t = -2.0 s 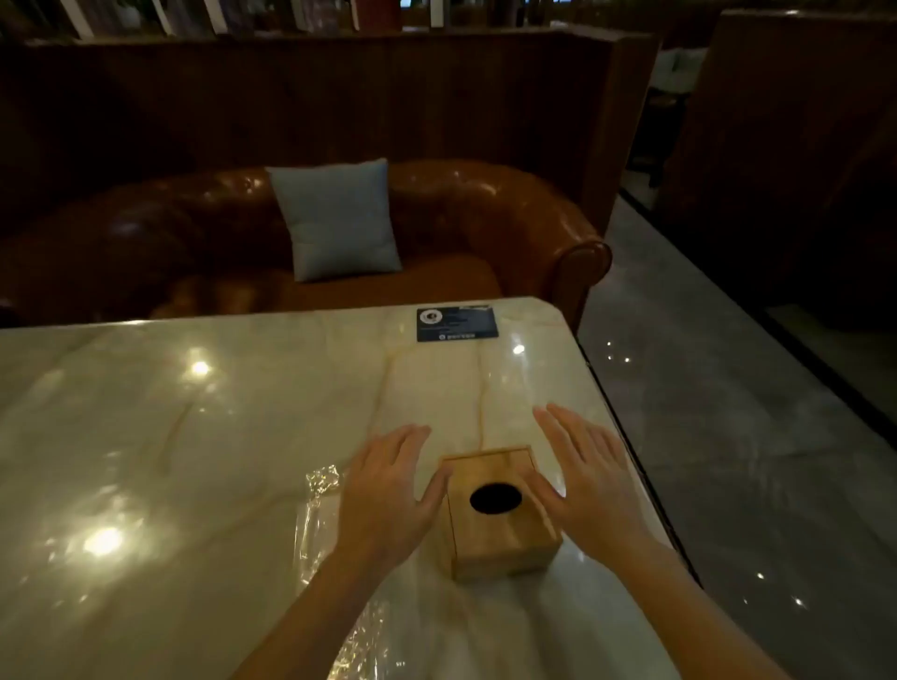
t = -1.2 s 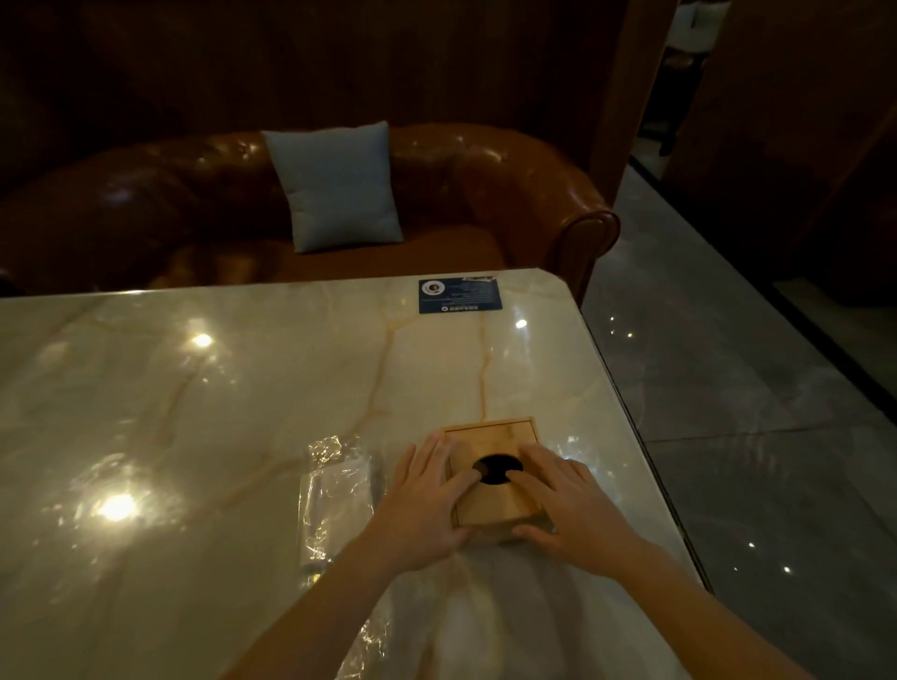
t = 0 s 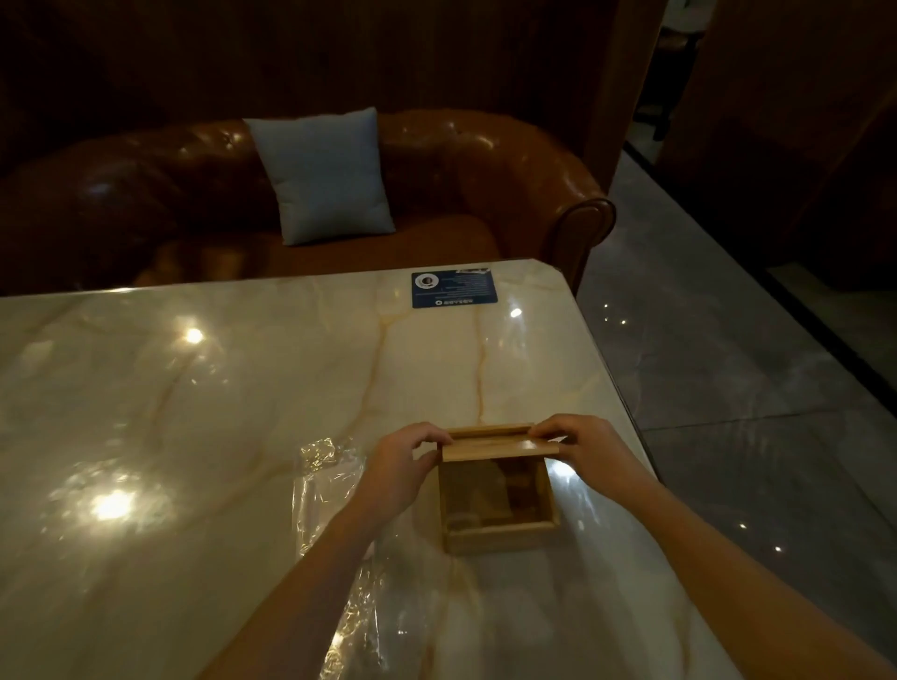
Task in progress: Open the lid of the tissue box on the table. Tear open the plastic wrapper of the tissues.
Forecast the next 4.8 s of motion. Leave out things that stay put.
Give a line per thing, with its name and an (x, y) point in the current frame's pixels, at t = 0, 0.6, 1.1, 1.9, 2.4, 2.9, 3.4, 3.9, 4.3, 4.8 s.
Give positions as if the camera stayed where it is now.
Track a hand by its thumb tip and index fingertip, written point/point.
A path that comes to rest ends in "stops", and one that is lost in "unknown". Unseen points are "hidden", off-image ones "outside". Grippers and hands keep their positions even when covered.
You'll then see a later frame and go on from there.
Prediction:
wooden tissue box with hinged lid: (498, 480) (496, 464) (496, 465) (499, 457) stops
stack of white tissues: (329, 496) (329, 496) (329, 496) (335, 496) (337, 499) (265, 515) (242, 537) (233, 523) (205, 520) (165, 585)
clear plastic wrapper: (328, 517) (328, 517) (328, 517) (352, 546) (358, 543) (298, 598) (297, 595) (303, 581) (276, 584) (257, 582)
left hand: (443, 452)/(452, 440) (445, 430)/(444, 430) (411, 429)/(407, 415) (366, 527)/(338, 487) (363, 544)/(334, 508) (246, 569)/(244, 551) (186, 584)/(171, 568) (268, 556)/(236, 515) (195, 552)/(178, 516) (100, 637)/(106, 638)
right hand: (538, 443)/(527, 433) (529, 415)/(530, 426) (514, 424)/(520, 421) (380, 552)/(367, 520) (386, 571)/(382, 513) (389, 572)/(382, 515) (381, 556)/(381, 525) (316, 600)/(329, 527) (323, 595)/(326, 523) (338, 529)/(335, 502)

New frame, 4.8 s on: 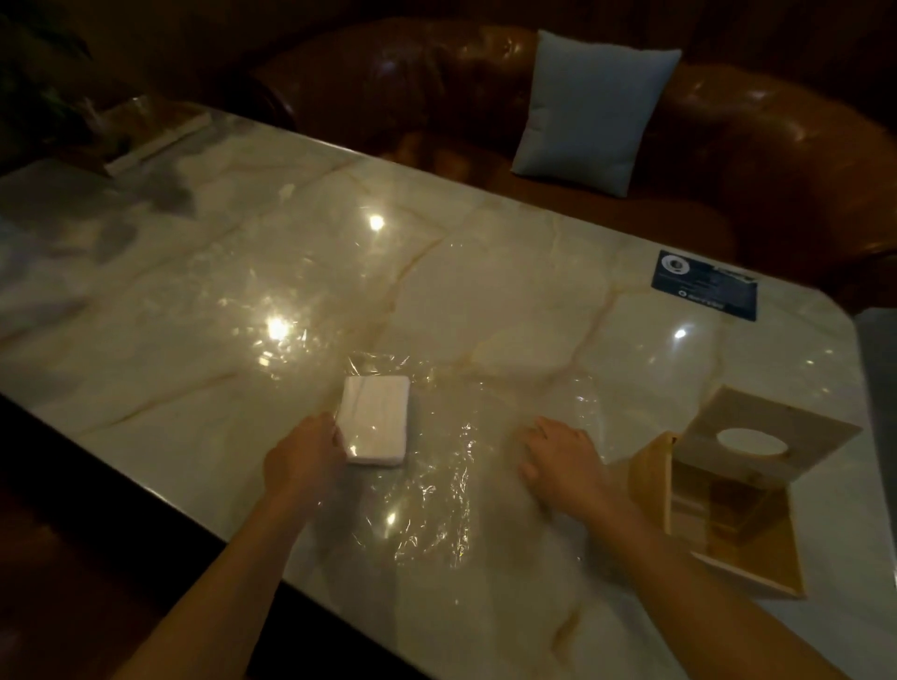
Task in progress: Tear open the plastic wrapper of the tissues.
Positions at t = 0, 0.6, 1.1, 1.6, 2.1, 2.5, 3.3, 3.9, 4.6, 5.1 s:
stack of white tissues: (374, 419) (386, 441) (493, 502) (492, 503) (487, 508) (480, 509) (472, 517) (488, 432) (475, 423) (467, 430)
clear plastic wrapper: (444, 460) (457, 459) (476, 429) (496, 425) (503, 442) (498, 447) (507, 467) (510, 417) (489, 454) (482, 463)
left hand: (332, 432)/(332, 434) (381, 467)/(379, 452) (490, 562)/(494, 526) (490, 554)/(495, 520) (455, 512)/(473, 491) (428, 505)/(371, 476) (403, 501)/(406, 517) (414, 402)/(413, 419) (392, 455)/(391, 461) (404, 443)/(405, 456)
right hand: (520, 457)/(520, 431) (498, 433)/(507, 398) (505, 391)/(488, 365) (522, 472)/(525, 451) (561, 515)/(571, 496) (591, 514)/(592, 496) (576, 567)/(581, 576) (590, 440)/(600, 453) (566, 496)/(570, 506) (564, 499)/(563, 503)

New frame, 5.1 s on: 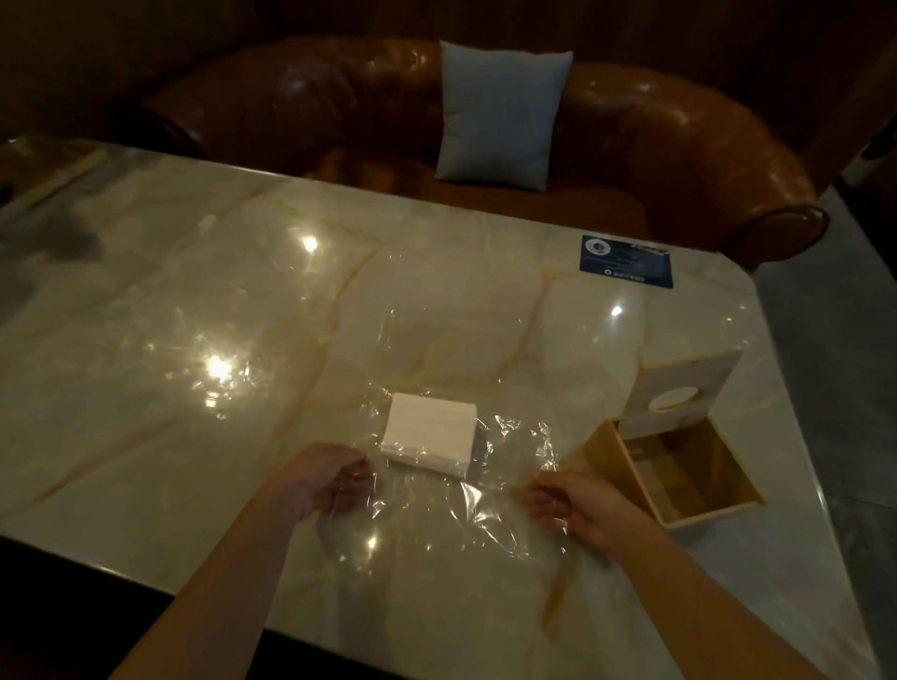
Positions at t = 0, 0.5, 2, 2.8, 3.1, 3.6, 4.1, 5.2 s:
stack of white tissues: (429, 433) (426, 400) (433, 426) (442, 387) (442, 388) (443, 393) (464, 397) (464, 429)
clear plastic wrapper: (448, 463) (447, 404) (452, 478) (439, 453) (446, 481) (459, 483) (436, 497) (400, 472)
left hand: (369, 458)/(372, 472) (358, 386)/(361, 390) (356, 448)/(357, 458) (346, 416)/(351, 426) (346, 455)/(345, 466) (405, 463)/(371, 442) (407, 527)/(407, 451) (344, 452)/(366, 417)
right hand: (532, 482)/(531, 485) (535, 387)/(545, 393) (531, 444)/(531, 452) (539, 432)/(545, 445) (537, 496)/(540, 507) (533, 468)/(536, 456) (477, 573)/(491, 524) (517, 443)/(518, 447)

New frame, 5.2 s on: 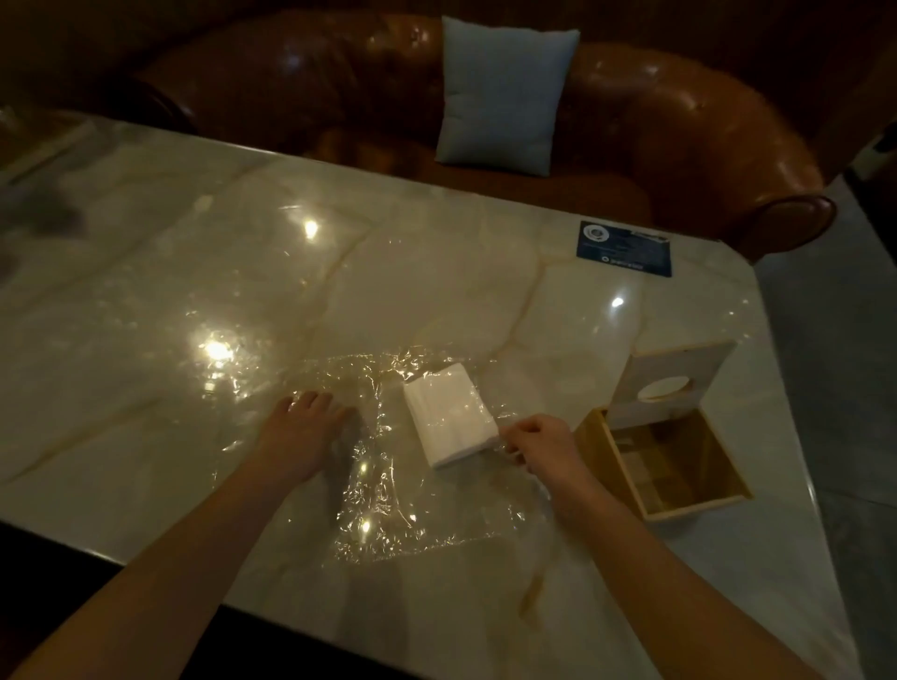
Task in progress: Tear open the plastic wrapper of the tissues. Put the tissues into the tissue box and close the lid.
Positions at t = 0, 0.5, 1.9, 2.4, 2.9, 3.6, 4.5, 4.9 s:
stack of white tissues: (450, 415) (450, 414) (491, 297) (475, 408) (476, 387) (526, 392) (689, 430) (661, 455)
clear plastic wrapper: (381, 457) (367, 441) (383, 430) (337, 416) stops
left hand: (327, 435)/(351, 401) (384, 430)/(385, 398) (399, 421)/(384, 390) (422, 340)/(448, 372) (453, 364)/(444, 366) (482, 379)/(485, 376) (651, 427)/(658, 431) (630, 449)/(617, 450)
right hand: (503, 430)/(504, 434) (478, 412)/(481, 405) (485, 289)/(500, 289) (465, 402)/(470, 394) (487, 396)/(486, 372) (574, 406)/(567, 404) (725, 418)/(725, 420) (690, 442)/(693, 444)

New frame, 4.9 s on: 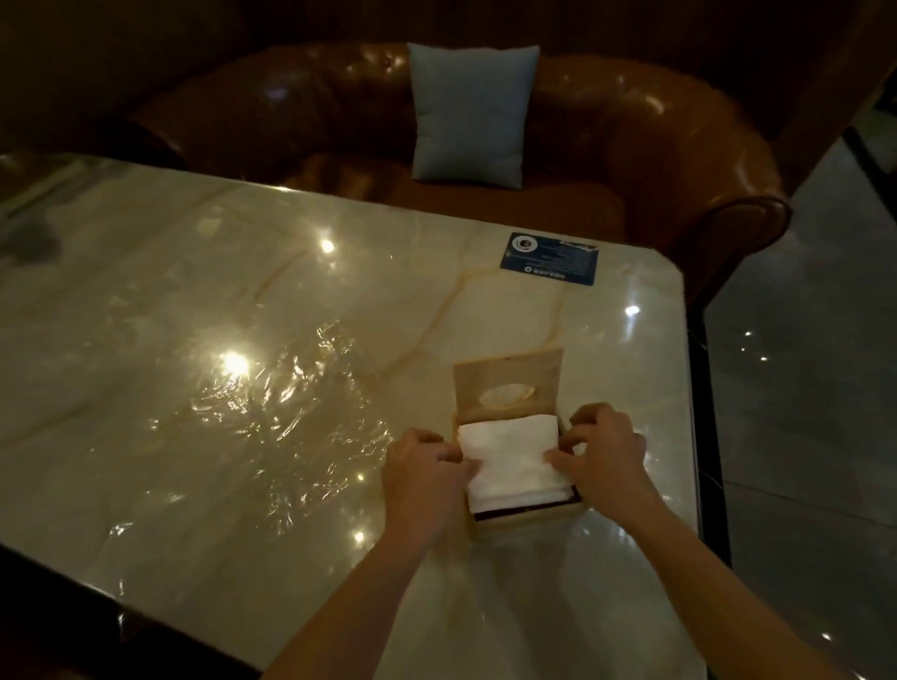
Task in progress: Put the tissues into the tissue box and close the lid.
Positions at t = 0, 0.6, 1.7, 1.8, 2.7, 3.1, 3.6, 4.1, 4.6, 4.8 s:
wooden tissue box with hinged lid: (513, 428) (513, 428) (513, 428) (513, 428) (513, 428) (513, 428) (521, 435) (518, 458) (518, 464) (517, 471)
stack of white tissues: (514, 461) (513, 474) (505, 465) (503, 466) (513, 473) (526, 484) stops
left hand: (476, 455)/(468, 456) (475, 490)/(467, 476) (501, 480)/(483, 479) (503, 483)/(483, 482) (500, 497)/(478, 500) (473, 420)/(477, 418) (478, 418)/(483, 401) (465, 429)/(476, 421) (483, 436)/(495, 412) (504, 470)/(500, 417)
right hand: (549, 449)/(556, 452) (548, 464)/(543, 455) (525, 482)/(523, 472) (524, 483)/(524, 474) (528, 483)/(550, 485) (564, 447)/(568, 451) (555, 422)/(549, 385) (564, 446)/(558, 436) (541, 432)/(528, 428) (533, 474)/(536, 425)

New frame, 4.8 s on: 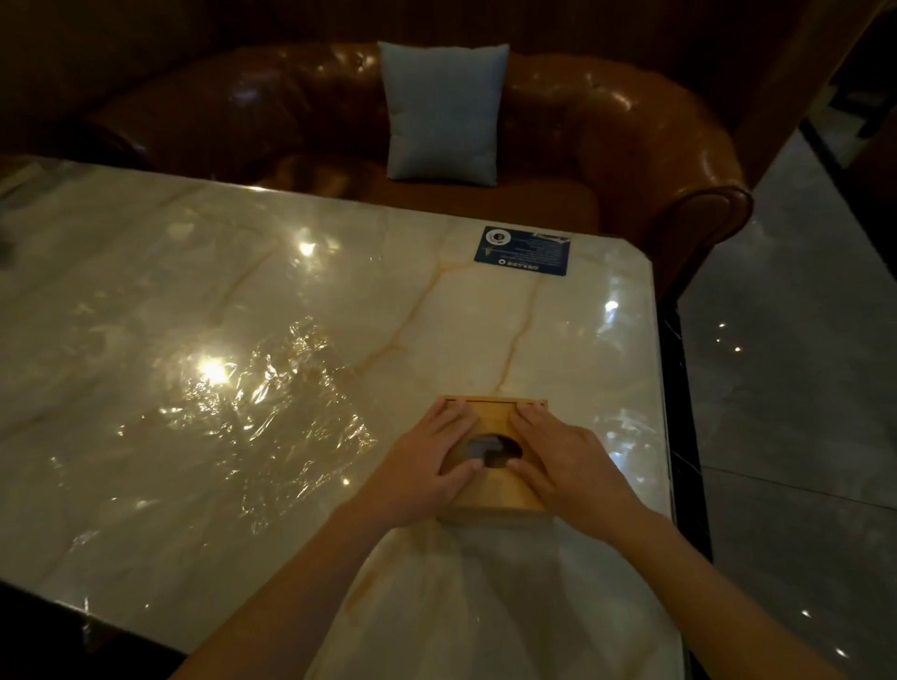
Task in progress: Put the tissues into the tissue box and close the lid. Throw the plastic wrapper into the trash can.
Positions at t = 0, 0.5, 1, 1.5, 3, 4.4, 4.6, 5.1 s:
clear plastic wrapper: (272, 419) (272, 419) (272, 419) (213, 453) (261, 461) (287, 385) (289, 420) (309, 414)
left hand: (479, 456)/(474, 405) (481, 462)/(475, 404) (322, 434)/(319, 397) (224, 496)/(232, 451) (173, 466)/(163, 467) (168, 352)/(199, 349) (205, 392)/(220, 350) (206, 399)/(208, 329)
right hand: (508, 458)/(510, 411) (508, 451)/(506, 410) (398, 424)/(406, 406) (282, 476)/(304, 457) (344, 436)/(348, 440) (419, 381)/(393, 388) (413, 350)/(387, 351) (406, 389)/(423, 339)

